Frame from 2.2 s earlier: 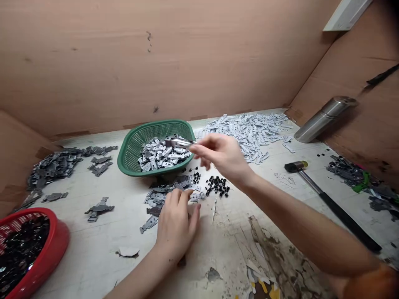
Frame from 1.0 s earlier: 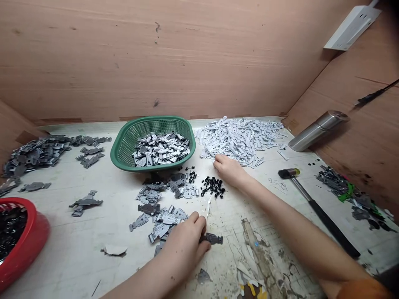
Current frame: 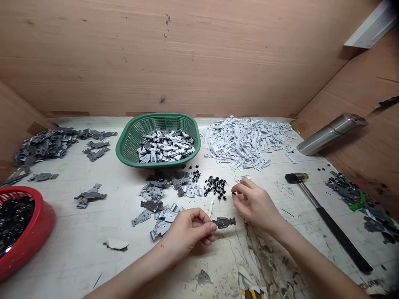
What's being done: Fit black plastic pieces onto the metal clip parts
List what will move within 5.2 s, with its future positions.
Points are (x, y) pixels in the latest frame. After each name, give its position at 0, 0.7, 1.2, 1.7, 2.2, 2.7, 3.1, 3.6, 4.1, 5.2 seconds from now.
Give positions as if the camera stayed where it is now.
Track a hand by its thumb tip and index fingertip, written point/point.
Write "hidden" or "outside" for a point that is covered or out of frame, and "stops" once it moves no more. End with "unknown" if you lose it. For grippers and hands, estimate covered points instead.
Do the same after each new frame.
black plastic wheel piece: (234, 194) (214, 224) stops
black plastic wheel piece: hidden hidden hidden (232, 196) (232, 222) (231, 224) (230, 224) (230, 224) (229, 220) (228, 221)
white clip cover plate: (242, 178) (242, 178) (242, 178) (242, 178) (242, 178) (242, 178) (238, 173) (244, 179) (254, 188) (222, 220)
right hand: (237, 196)/(234, 197) (225, 230)/(218, 234) (239, 196)/(236, 198) (237, 198)/(233, 198) (240, 228)/(236, 232) (248, 200)/(245, 200) (243, 181)/(237, 184) (254, 189)/(240, 183) (257, 190)/(262, 196) (233, 217)/(235, 219)

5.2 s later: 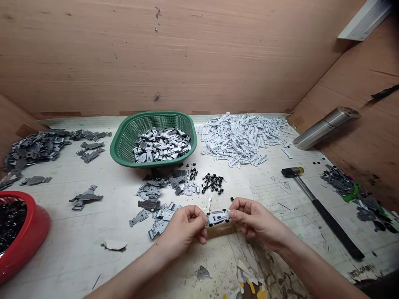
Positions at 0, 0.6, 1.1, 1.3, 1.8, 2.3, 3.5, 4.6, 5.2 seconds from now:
grey clip base plate: (218, 219) (216, 221) (204, 207) (177, 141) hidden hidden hidden hidden hidden
white clip cover plate: (219, 217) (216, 219) (204, 205) (178, 139) hidden hidden hidden hidden hidden
grey clip base plate: hidden hidden hidden hidden hidden (198, 221) (220, 229) (216, 227) (220, 220)
black plastic wheel piece: (232, 199) (232, 199) (232, 199) (232, 199) (231, 199) hidden (224, 212) (213, 226) (210, 222)
left hand: (211, 217)/(205, 223) (211, 216)/(205, 224) (204, 203)/(206, 206) (187, 190)/(184, 189) (178, 218)/(184, 217) (204, 204)/(202, 207) (211, 222)/(213, 217) (214, 225)/(210, 234) (211, 219)/(205, 228)
right hand: (230, 213)/(232, 215) (225, 215)/(229, 221) (213, 204)/(217, 210) (191, 136)/(195, 148) (236, 194)/(233, 197) (234, 206)/(225, 210) (231, 216)/(228, 220) (222, 237)/(218, 235) (232, 196)/(228, 195)

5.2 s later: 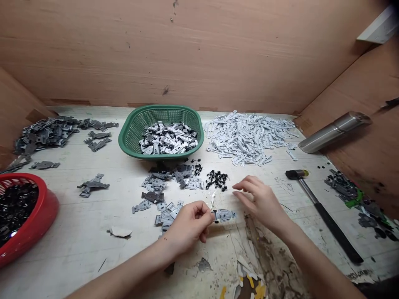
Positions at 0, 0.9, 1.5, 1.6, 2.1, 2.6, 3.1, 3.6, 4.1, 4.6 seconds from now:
grey clip base plate: (224, 215) (223, 215) (222, 215) (222, 215) (220, 210) (220, 208) (222, 212) (224, 213) stops
black plastic wheel piece: (216, 216) (214, 215) (214, 216) (214, 216) (212, 211) (211, 209) (214, 211) (215, 212) (215, 213) (215, 215)
black plastic wheel piece: hidden (241, 200) (231, 214) (232, 214) (227, 208) (227, 206) (230, 211) (231, 211) (231, 212) (230, 215)
white clip cover plate: hidden hidden hidden hidden (267, 160) (251, 186) (236, 204) (229, 209) (225, 212) (223, 214)
left hand: (215, 214)/(209, 222) (213, 213)/(208, 219) (213, 212)/(209, 219) (214, 212)/(209, 219) (211, 207)/(205, 214) (210, 205)/(205, 214) (213, 207)/(208, 215) (213, 208)/(209, 216) stops
right hand: (236, 193)/(232, 192) (246, 204)/(238, 202) (239, 218)/(233, 220) (237, 219)/(231, 220) (270, 167)/(263, 161) (255, 187)/(249, 187) (249, 201)/(250, 206) (243, 204)/(246, 213) (236, 207)/(242, 215) (234, 210)/(241, 217)

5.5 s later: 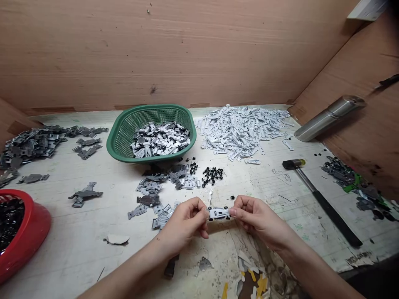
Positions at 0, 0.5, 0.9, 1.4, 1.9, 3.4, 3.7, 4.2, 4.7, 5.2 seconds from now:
grey clip base plate: (219, 214) (217, 214) (199, 181) hidden hidden hidden hidden hidden hidden hidden
white clip cover plate: (219, 213) (217, 213) (199, 179) hidden hidden hidden hidden hidden hidden hidden
grey clip base plate: hidden hidden hidden hidden (208, 207) (222, 212) (223, 211) (216, 212) stops
black plastic wheel piece: hidden hidden hidden hidden (231, 196) (212, 213) stops
black plastic wheel piece: hidden hidden hidden hidden hidden (223, 188) (226, 189) (237, 198) (235, 200) (225, 210)
left hand: (213, 209)/(206, 217) (214, 209)/(206, 216) (195, 189)/(200, 184) (192, 197)/(198, 199) (214, 225)/(217, 196) (213, 208)/(208, 216) (211, 208)/(208, 215) (210, 212)/(205, 218) stops
right hand: (230, 209)/(238, 215) (227, 211)/(231, 217) (207, 183)/(212, 190) (225, 184)/(226, 189) (233, 197)/(227, 198) (237, 192)/(228, 190) (232, 190)/(227, 194) (242, 201)/(240, 202) (243, 200)/(238, 205) (233, 216)/(232, 221)

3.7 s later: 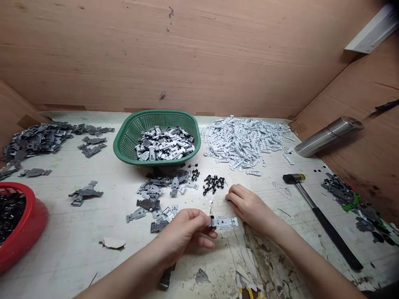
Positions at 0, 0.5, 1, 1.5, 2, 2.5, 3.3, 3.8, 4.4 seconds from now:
black plastic wheel piece: (227, 199) (238, 209) (236, 211) (226, 220) (226, 218) (227, 221) (226, 219) (226, 220) (228, 223)
white clip cover plate: (254, 173) (254, 173) (254, 173) (254, 173) (254, 173) (251, 169) (254, 212) (223, 220) (221, 220)
right hand: (233, 200)/(228, 204) (243, 213)/(241, 214) (244, 212)/(239, 216) (234, 227)/(233, 233) (235, 217)/(233, 218) (252, 172)/(245, 171) (263, 217)/(270, 228) (229, 221)/(241, 230) (232, 223)/(228, 226)

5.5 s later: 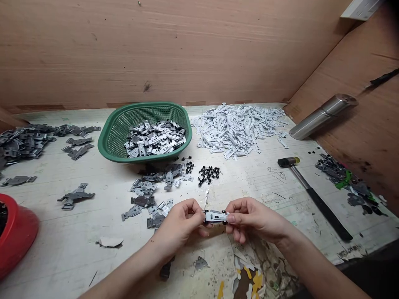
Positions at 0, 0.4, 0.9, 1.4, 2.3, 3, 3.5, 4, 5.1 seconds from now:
grey clip base plate: (215, 218) (215, 218) (190, 147) hidden hidden hidden hidden hidden hidden
white clip cover plate: (216, 216) (216, 217) (191, 145) hidden hidden hidden hidden hidden hidden
black plastic wheel piece: hidden hidden hidden hidden (226, 180) (209, 211) (207, 215) stops
left hand: (210, 212)/(202, 219) (212, 213)/(205, 212) (183, 185)/(183, 174) (164, 186)/(167, 181) (204, 216)/(207, 213) (211, 211)/(205, 209) (208, 212)/(202, 208) (205, 207)/(201, 205) (205, 209)/(202, 207)
right hand: (229, 220)/(228, 222) (225, 219)/(230, 221) (202, 156)/(205, 160) (217, 149)/(221, 153) (234, 183)/(227, 186) (217, 217)/(213, 219) (217, 221)/(212, 221) (209, 184)/(209, 183) (223, 194)/(219, 202)

